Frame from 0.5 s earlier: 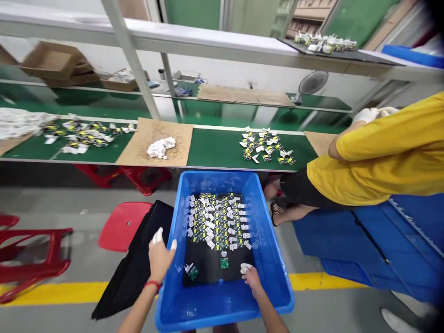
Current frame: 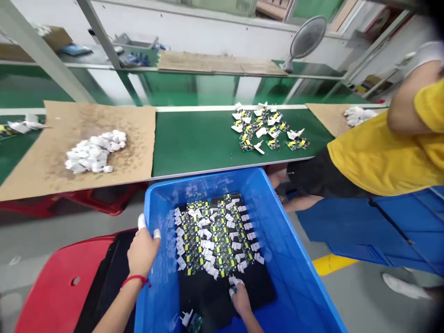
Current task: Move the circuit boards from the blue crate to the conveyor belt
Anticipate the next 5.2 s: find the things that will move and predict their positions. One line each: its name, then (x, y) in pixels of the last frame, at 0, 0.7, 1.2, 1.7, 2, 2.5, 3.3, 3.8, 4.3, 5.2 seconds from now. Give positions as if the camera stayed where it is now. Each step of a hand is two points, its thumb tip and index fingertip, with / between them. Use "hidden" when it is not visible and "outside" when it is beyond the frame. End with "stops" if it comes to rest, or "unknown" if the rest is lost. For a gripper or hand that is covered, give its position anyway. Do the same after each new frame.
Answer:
bunch of circuit boards: (225, 250) (225, 250) (225, 250) (222, 256) (220, 257) (219, 271) (229, 274) (236, 276) (236, 267) (235, 250)
right hand: (229, 289)/(230, 283) (227, 268)/(229, 267) (227, 263)/(230, 266) (222, 266)/(225, 268) (224, 260)/(227, 262) (218, 267)/(219, 269) unknown

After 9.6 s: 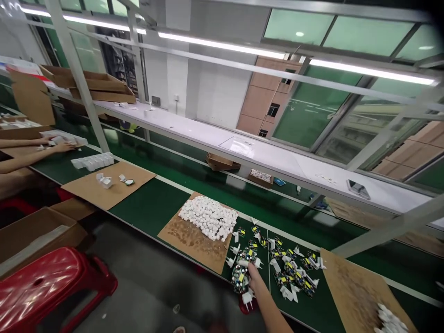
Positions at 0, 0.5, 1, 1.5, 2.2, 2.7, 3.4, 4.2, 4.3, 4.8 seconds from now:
bunch of circuit boards: (243, 275) (244, 263) (245, 262) (245, 262) hidden hidden hidden hidden hidden hidden
strip of joined circuit boards: hidden hidden hidden (246, 237) (227, 223) (219, 236) (219, 240) (216, 239) (214, 241) (213, 234)
right hand: (241, 256)/(238, 259) (242, 245)/(243, 248) (259, 245)/(259, 248) (244, 238)/(245, 238) (239, 216)/(238, 222) (228, 236)/(227, 240) (231, 243)/(230, 244) (232, 239)/(228, 242) (229, 241)/(227, 244) (217, 238)/(218, 236)

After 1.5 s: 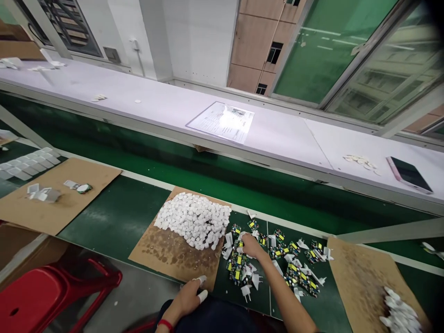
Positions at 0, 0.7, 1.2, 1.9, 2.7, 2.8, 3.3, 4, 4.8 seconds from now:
strip of joined circuit boards: (239, 244) (212, 244) (201, 264) (201, 271) (198, 261) (197, 263) (191, 265) (185, 286) (180, 319)
left hand: (208, 295)/(207, 285) (193, 252)/(197, 247) (191, 249)/(191, 254) (193, 260)/(193, 262) unknown
right hand: (236, 246)/(239, 244) (226, 237)/(226, 240) (211, 268)/(213, 265) (216, 281)/(216, 275) (220, 261)/(216, 260) (217, 262)/(215, 262) (196, 273)/(200, 265) (206, 301)/(205, 292) (193, 332)/(192, 310)

